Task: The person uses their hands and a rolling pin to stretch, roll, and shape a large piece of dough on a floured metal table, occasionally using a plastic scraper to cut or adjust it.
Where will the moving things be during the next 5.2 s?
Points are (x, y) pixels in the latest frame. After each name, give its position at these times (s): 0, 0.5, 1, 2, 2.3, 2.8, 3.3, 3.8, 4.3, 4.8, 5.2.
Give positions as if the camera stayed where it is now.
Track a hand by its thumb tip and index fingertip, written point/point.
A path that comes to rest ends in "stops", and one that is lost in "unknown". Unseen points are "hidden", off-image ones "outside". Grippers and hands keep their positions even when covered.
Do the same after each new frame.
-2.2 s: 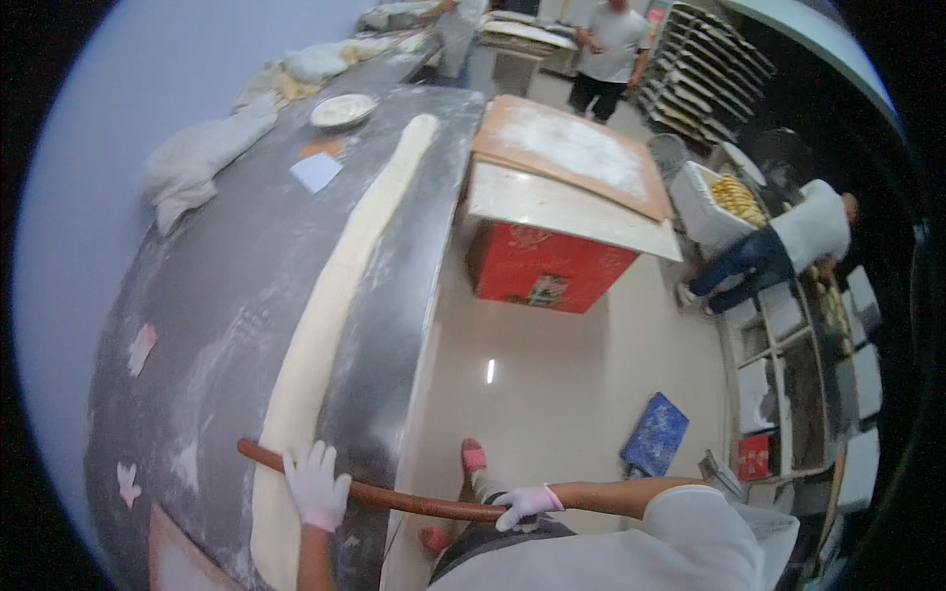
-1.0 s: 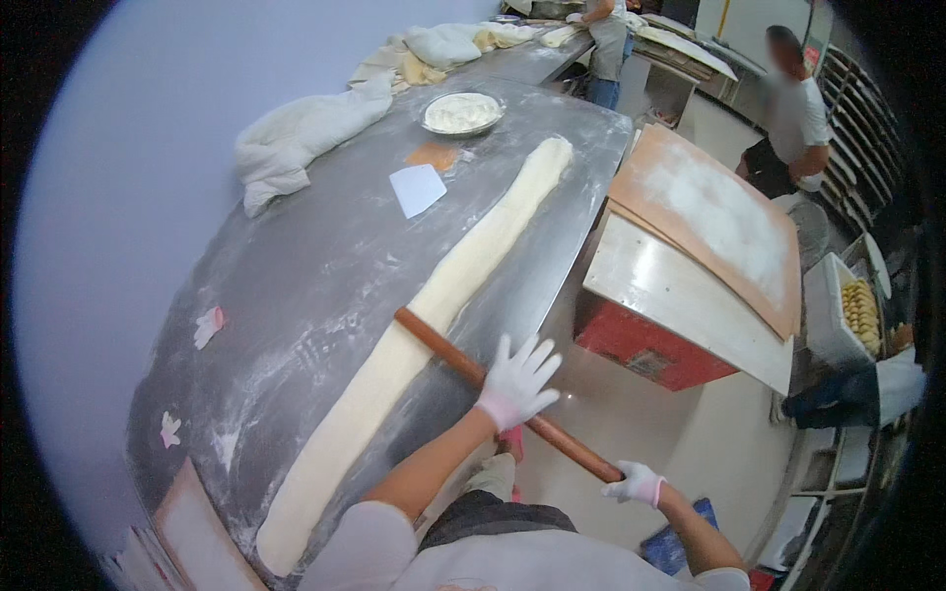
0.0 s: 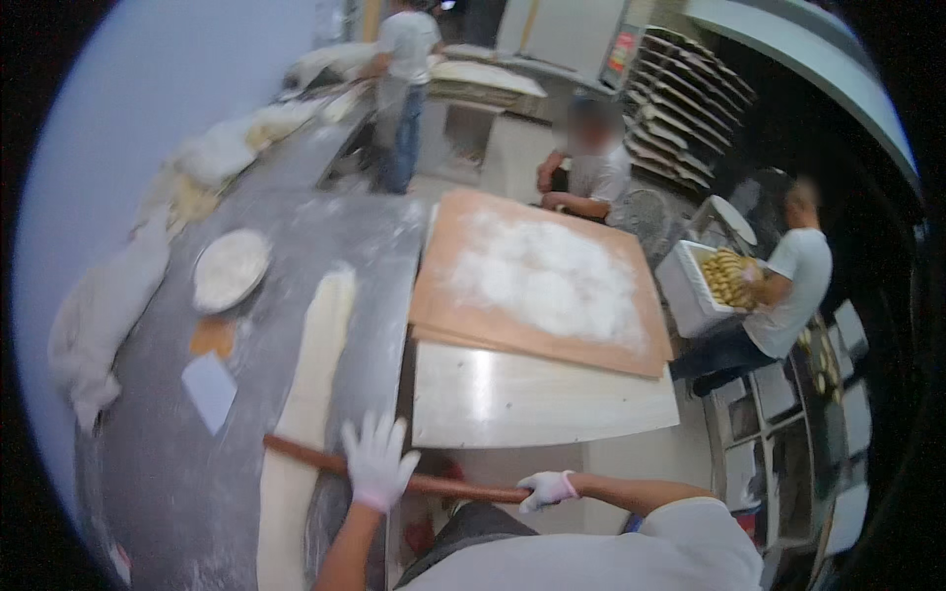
wooden rolling pin: (402, 480) (414, 441) (409, 406) (415, 342) (405, 365) (379, 430) (359, 477) (348, 530) (315, 555) (272, 549) (268, 545)
long strip of dough: (291, 473) (307, 435) (314, 416) (313, 394) (299, 429) (291, 452) (276, 481) (264, 527) (265, 540) (261, 542) (261, 516)
left hand: (400, 463)/(383, 428) (392, 423)/(379, 385) (386, 408)/(374, 372) (394, 316)/(389, 290) (382, 352)/(372, 330) (373, 412)/(360, 397) (337, 449)/(318, 424) (307, 511)/(284, 493) outside outside outside
right hand: (504, 517)/(504, 504) (498, 474)/(496, 461) (489, 442)/(486, 430) (494, 397)/(495, 385) (500, 431)/(498, 425) (509, 479)/(508, 478) (497, 512)/(496, 508) (488, 543)/(487, 535) (377, 486)/(356, 469) (279, 494)/(251, 470) (268, 494)/(245, 478)

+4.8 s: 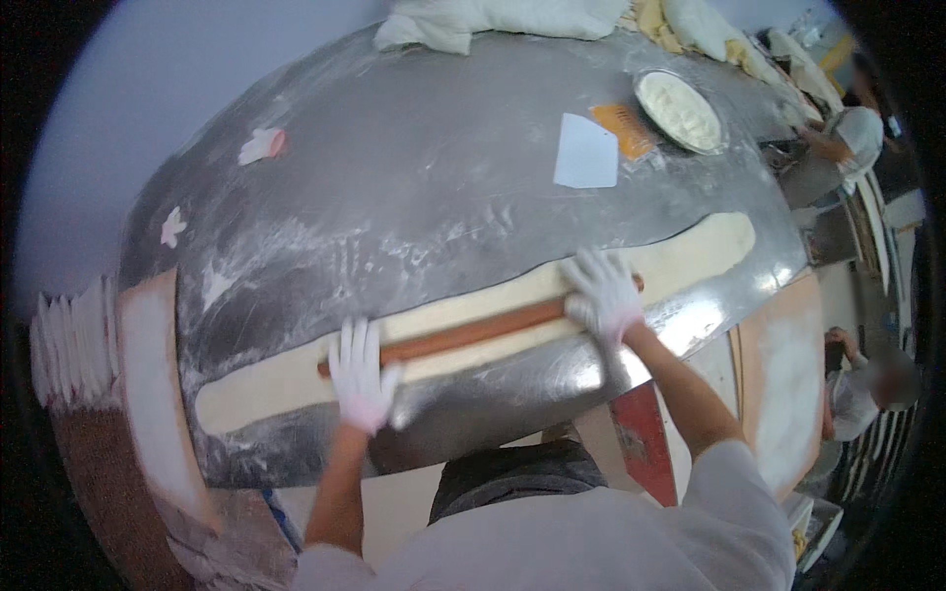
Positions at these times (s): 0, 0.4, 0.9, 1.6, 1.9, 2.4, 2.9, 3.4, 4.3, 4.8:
wooden rolling pin: (479, 331) (482, 325) (615, 287) (618, 301) (649, 305) (693, 336) (732, 317) (713, 324) (591, 388) (519, 426)
long strip of dough: (476, 315) (515, 302) (595, 280) (615, 282) (632, 294) (640, 287) (684, 264) (681, 268) (604, 302) (526, 340)
left hand: (376, 361)/(346, 319) (369, 357)/(351, 318) (494, 307)/(469, 266) (516, 341)/(514, 299) (592, 289)/(600, 260) (703, 342)/(721, 312) (750, 299)/(757, 278) (737, 292)/(741, 278) (646, 341)/(656, 315) (556, 407)/(569, 374)
right hand: (542, 302)/(545, 258) (538, 293)/(536, 259) (648, 248)/(647, 215) (657, 281)/(654, 253) (685, 346)/(687, 323) (679, 448)/(680, 439) (716, 425)/(722, 418) (705, 439)/(705, 425) (593, 476)/(586, 466) (554, 531)/(554, 518)

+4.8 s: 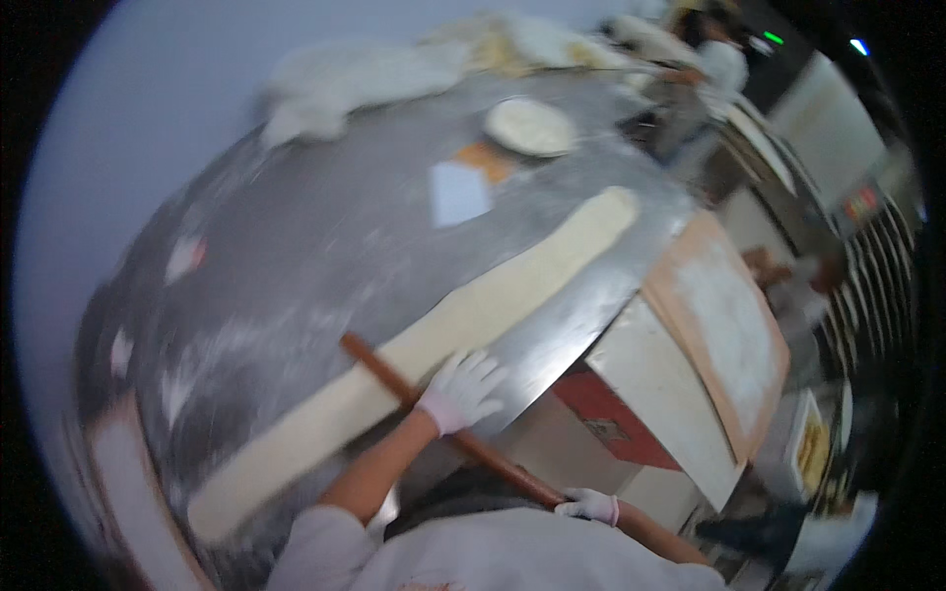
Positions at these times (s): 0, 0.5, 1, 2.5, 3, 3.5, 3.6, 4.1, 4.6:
wooden rolling pin: (449, 430) (384, 448) (328, 509) (308, 531) (273, 545) (258, 551) (277, 535) (358, 526) (390, 488)
long strip of dough: (421, 350) (340, 364) (308, 406) (292, 428) (283, 429) (289, 425) (293, 427) (367, 389) (343, 374)
left hand: (468, 399)/(468, 367) (386, 429)/(380, 397) (317, 488)/(311, 456) (279, 523)/(274, 497) (229, 520)/(223, 500) (216, 541)/(197, 516) (242, 532)/(225, 505) (340, 510)/(337, 482) (382, 478)/(382, 444)
right hand: (531, 519)/(529, 509) (477, 538)/(479, 534) outside/(427, 586) outside outside outside/(358, 590) outside outside/(431, 577) (447, 568)/(456, 556)

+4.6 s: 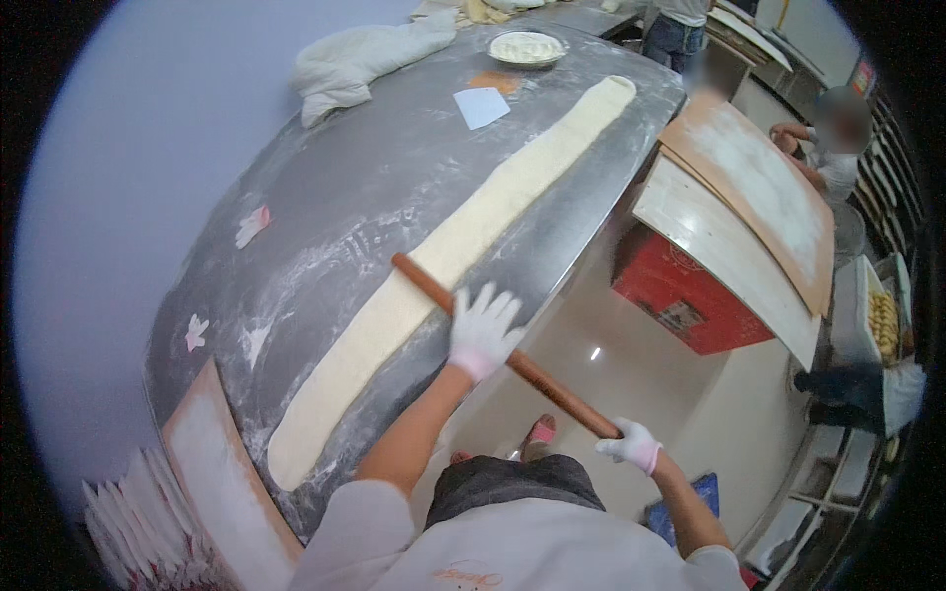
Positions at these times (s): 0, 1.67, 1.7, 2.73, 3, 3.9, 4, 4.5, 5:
wooden rolling pin: (510, 358) (600, 232) (600, 229) (640, 181) (641, 182) (474, 152) (426, 168) (394, 178) (394, 178)
long strip of dough: (451, 248) (502, 234) (502, 235) (524, 205) (534, 198) (543, 177) stops
left hand: (503, 336)/(497, 298) (599, 231)/(596, 198) (605, 223)/(602, 193) (650, 149)/(648, 128) (643, 149)/(639, 128) (457, 149)/(441, 144) (417, 171)/(399, 171) (453, 142)/(438, 133) (464, 150)/(448, 141)
right hand: (579, 450)/(584, 440) (668, 321)/(672, 316) (668, 318)/(671, 315) (696, 256)/(695, 258) (704, 250)/(700, 251) (591, 114)/(584, 105) (555, 117)/(546, 111) (489, 129)/(494, 129) (475, 117)/(473, 120)

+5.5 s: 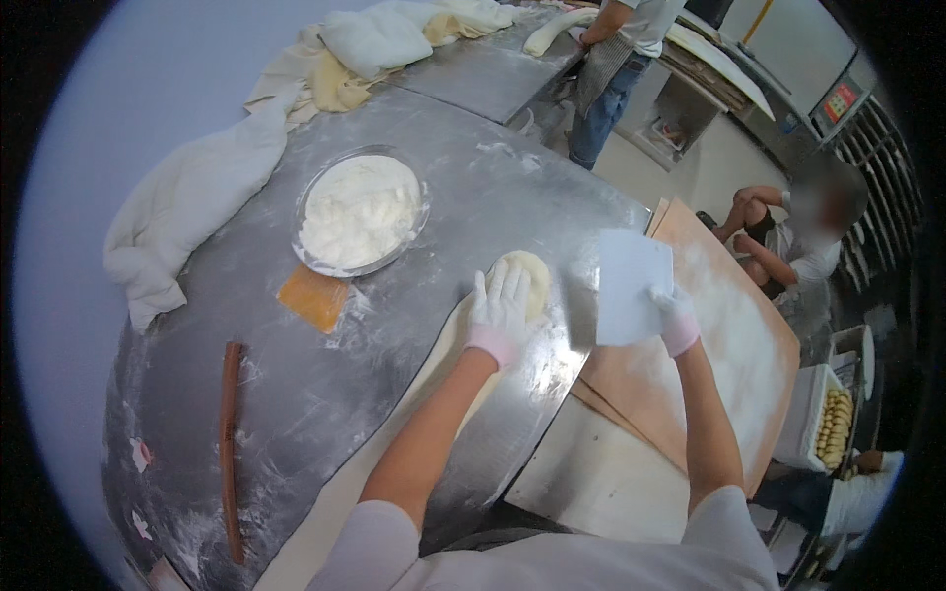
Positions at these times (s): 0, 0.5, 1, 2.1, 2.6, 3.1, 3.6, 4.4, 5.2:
long strip of dough: (396, 428) (411, 403) (412, 414) (353, 478) (315, 514) (299, 521) (280, 564) outside (305, 553)
white plastic scraper: (633, 287) (607, 264) (593, 234) (346, 396) (260, 510) (265, 473) (227, 575) outside (353, 576)
left hand: (516, 318)/(497, 274) (524, 289)/(506, 250) (565, 270)/(535, 226) (359, 530)/(313, 507) outside/(283, 586) outside outside outside (244, 580)/(236, 569)
right hand: (630, 288)/(623, 283) (595, 264)/(594, 259) (589, 251)/(583, 236) (347, 389)/(341, 364) (266, 504)/(267, 487) (268, 470)/(264, 460) (240, 575)/(235, 565) outside (369, 558)/(358, 554)

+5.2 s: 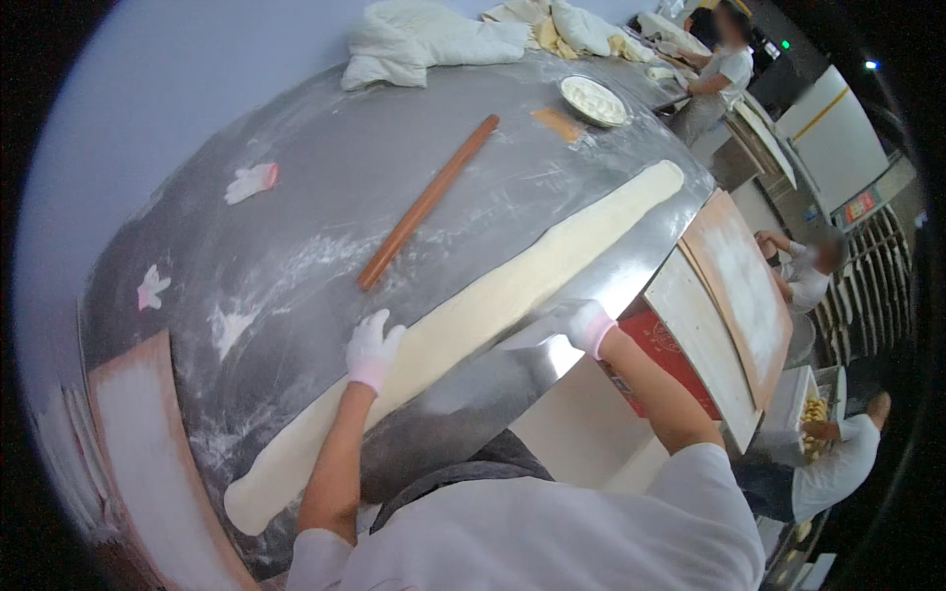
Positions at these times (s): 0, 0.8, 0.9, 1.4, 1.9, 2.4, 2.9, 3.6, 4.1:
long strip of dough: (466, 321) (501, 307) (501, 302) (498, 303) (441, 341) (376, 388) (346, 405) (371, 396) (429, 354)
white plastic scraper: (535, 331) (590, 274) (596, 255) (543, 215) (469, 256) (287, 400) (252, 462) (359, 478) (439, 395)
left hand: (378, 330)/(362, 323) (414, 320)/(399, 319) (455, 298)/(441, 290) (434, 345)/(409, 307) (331, 414)/(294, 383) (263, 457)/(235, 435) (221, 485)/(216, 486) (235, 486)/(203, 461) (318, 443)/(287, 404)
right hand: (544, 324)/(531, 322) (595, 264)/(590, 265) (597, 250)/(590, 250) (549, 217)/(543, 215) (475, 265)/(469, 259) (289, 402)/(289, 390) (260, 453)/(261, 449) (374, 483)/(373, 480) (446, 405)/(432, 395)

